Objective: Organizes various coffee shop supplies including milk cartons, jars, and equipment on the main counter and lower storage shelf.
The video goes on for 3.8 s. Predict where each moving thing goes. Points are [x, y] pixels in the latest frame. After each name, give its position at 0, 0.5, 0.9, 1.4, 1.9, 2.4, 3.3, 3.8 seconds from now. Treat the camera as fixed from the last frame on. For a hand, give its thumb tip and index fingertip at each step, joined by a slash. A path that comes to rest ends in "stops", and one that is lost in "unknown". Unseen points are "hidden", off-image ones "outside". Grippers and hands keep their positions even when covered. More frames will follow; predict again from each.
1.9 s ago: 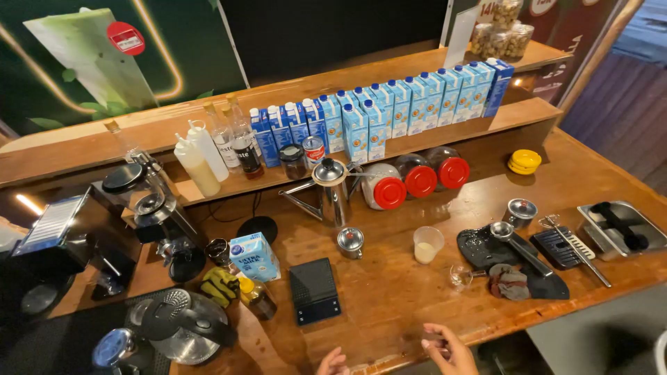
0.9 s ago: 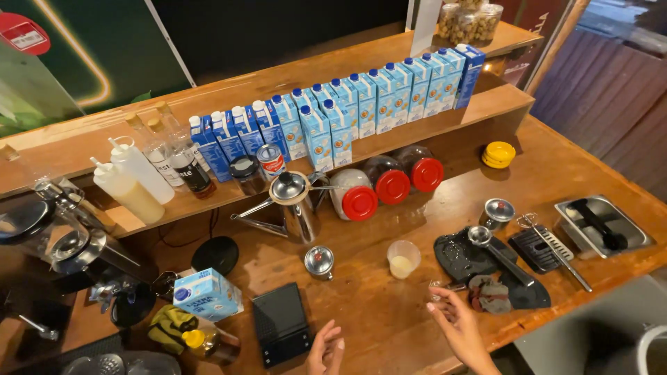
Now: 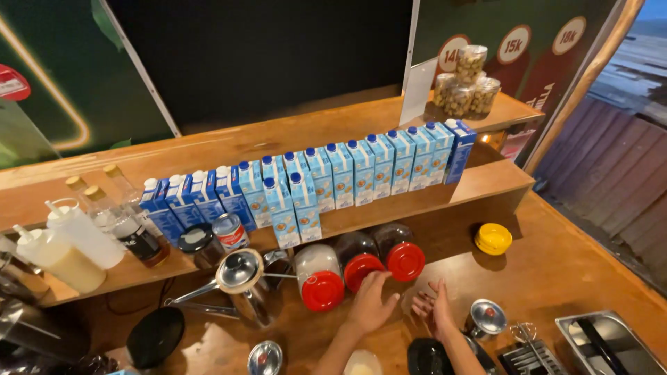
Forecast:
red-lidded glass jar with brown contents: [400, 252] [408, 252] [409, 254] [424, 260] [428, 261] [411, 288] outside outside
left hand: [396, 296]/[390, 272] [401, 233]/[383, 229] [409, 242]/[385, 232] [425, 252]/[400, 233] [423, 256]/[389, 224] [370, 268]/[370, 248] outside outside
right hand: [443, 280]/[431, 282] [437, 251]/[414, 256] [430, 254]/[411, 255] [449, 265]/[433, 265] [463, 263]/[444, 265] [456, 272]/[421, 276] outside outside

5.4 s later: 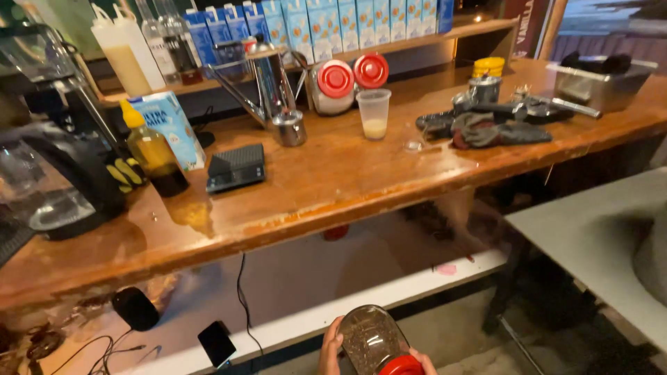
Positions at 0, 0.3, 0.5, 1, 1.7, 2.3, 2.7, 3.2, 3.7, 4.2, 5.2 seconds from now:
red-lidded glass jar with brown contents: [377, 344] outside outside [354, 367] [363, 303] [374, 271] [374, 257] [376, 249] [371, 234] [362, 218] [359, 218]
left hand: [338, 333]/[342, 316] [329, 372]/[334, 354] outside/[333, 360] [340, 368]/[329, 337] [351, 303]/[339, 281] [356, 265]/[349, 252] [358, 256]/[356, 245] [377, 263]/[360, 245] [374, 250]/[367, 232] [366, 233]/[358, 216] [353, 270]/[346, 245]

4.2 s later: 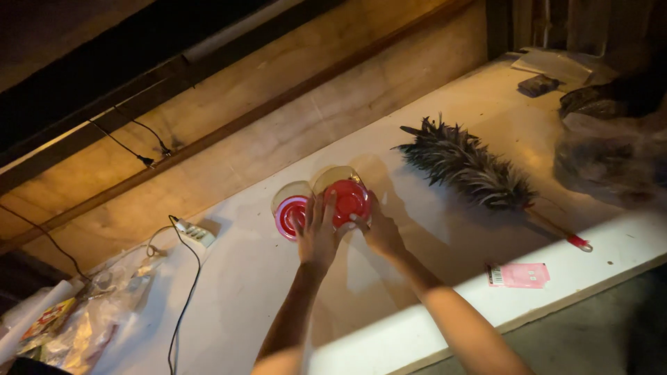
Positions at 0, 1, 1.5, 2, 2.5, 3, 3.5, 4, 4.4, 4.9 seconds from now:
red-lidded glass jar with brown contents: [341, 195] [316, 195] [316, 195] hidden hidden hidden hidden hidden hidden hidden
left hand: [353, 225]/[331, 193] [300, 315]/[272, 259] outside/[142, 328] outside/[60, 372] unknown
right hand: [352, 217]/[374, 190] [335, 288]/[358, 243] [273, 340]/[300, 270] [276, 374]/[326, 278] unknown

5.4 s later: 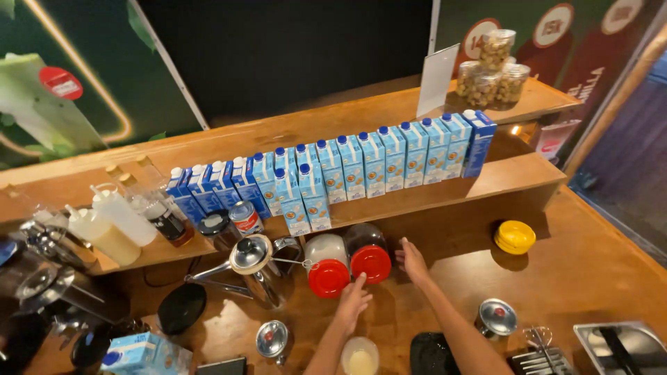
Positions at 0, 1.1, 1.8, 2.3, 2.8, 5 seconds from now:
red-lidded glass jar with dark contents: [368, 253] [379, 260] [358, 299] outside outside outside
left hand: [362, 275]/[364, 281] [363, 260]/[379, 271] [322, 293]/[344, 309] outside outside unknown
right hand: [406, 239]/[400, 240] [396, 231]/[386, 240] [400, 280]/[402, 270] outside outside outside

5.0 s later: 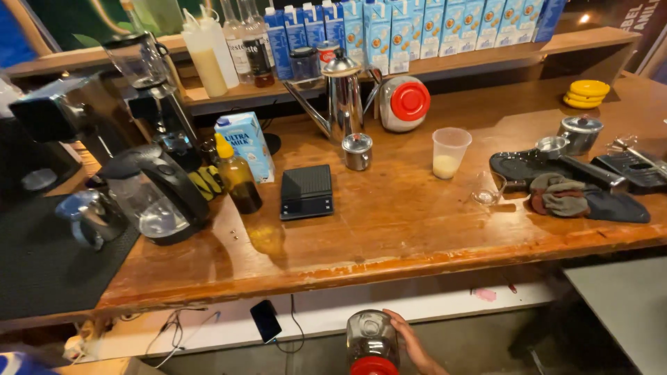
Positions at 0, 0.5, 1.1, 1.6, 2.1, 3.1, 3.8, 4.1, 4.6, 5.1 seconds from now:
red-lidded glass jar with dark contents: [372, 344] [383, 338] [383, 343] [378, 336] [371, 298] [357, 240] [358, 246] [358, 246] [358, 246] hidden
right hand: [394, 319]/[383, 310] [397, 304]/[391, 301] [393, 289]/[383, 286] [375, 313]/[383, 295] [369, 286]/[375, 271] [351, 236]/[356, 228] [352, 266]/[364, 252] [366, 287]/[377, 266] [395, 323]/[400, 301] [439, 338]/[442, 312]

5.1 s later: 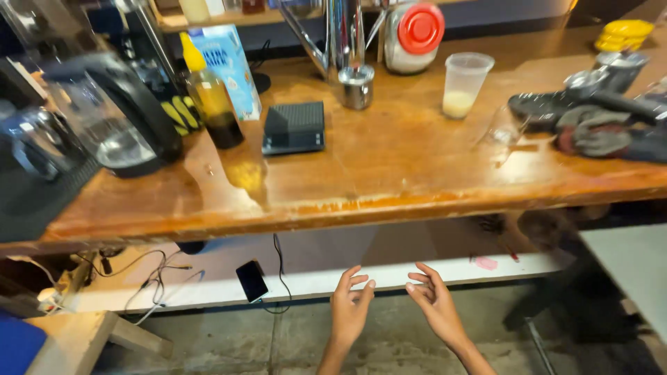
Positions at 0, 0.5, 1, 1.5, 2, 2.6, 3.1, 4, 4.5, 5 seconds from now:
red-lidded glass jar with white powder: [414, 37] [414, 37] [414, 37] [414, 37] [414, 37] [414, 37] [414, 37] [401, 60] [420, 42] [448, 16]
left hand: [372, 284]/[359, 266] [368, 224]/[346, 202] [367, 95]/[336, 97] [441, 26]/[407, 44] [431, 20]/[407, 33] [401, 33]/[388, 44] [404, 31]/[386, 41] [415, 51]/[380, 63] [433, 13]/[411, 27] outside
right hand: [411, 288]/[418, 266] [513, 232]/[519, 203] [598, 101]/[588, 89] [598, 32]/[582, 36] [553, 13]/[542, 26] outside/[510, 5] [467, 14]/[457, 30] [416, 25]/[401, 41] [439, 11]/[419, 37] outside/[460, 8]

